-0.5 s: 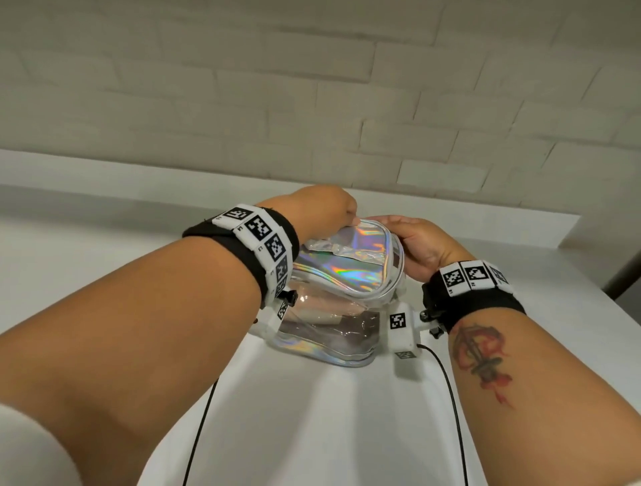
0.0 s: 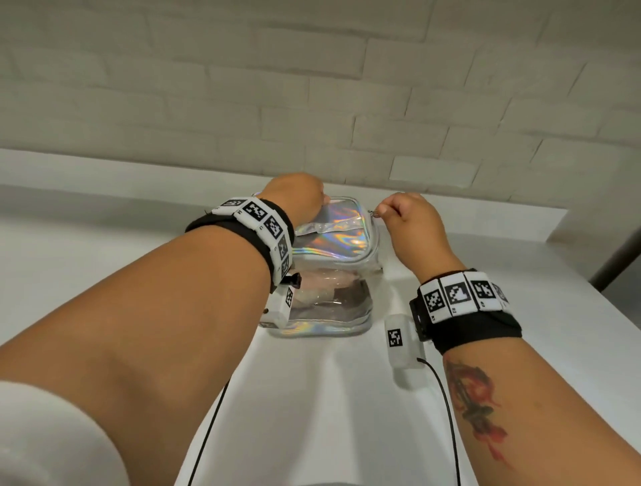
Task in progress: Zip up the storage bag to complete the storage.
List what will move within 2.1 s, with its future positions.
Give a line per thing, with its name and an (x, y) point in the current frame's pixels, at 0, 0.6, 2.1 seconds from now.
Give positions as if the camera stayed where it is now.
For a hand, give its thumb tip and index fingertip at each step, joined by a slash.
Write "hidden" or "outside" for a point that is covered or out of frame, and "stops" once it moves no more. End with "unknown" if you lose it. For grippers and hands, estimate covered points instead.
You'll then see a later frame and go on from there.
left hand: (323, 195)/(309, 199) (355, 232)/(364, 236) (297, 202)/(311, 204)
right hand: (385, 206)/(377, 214) (371, 226)/(372, 236) (326, 205)/(323, 208)

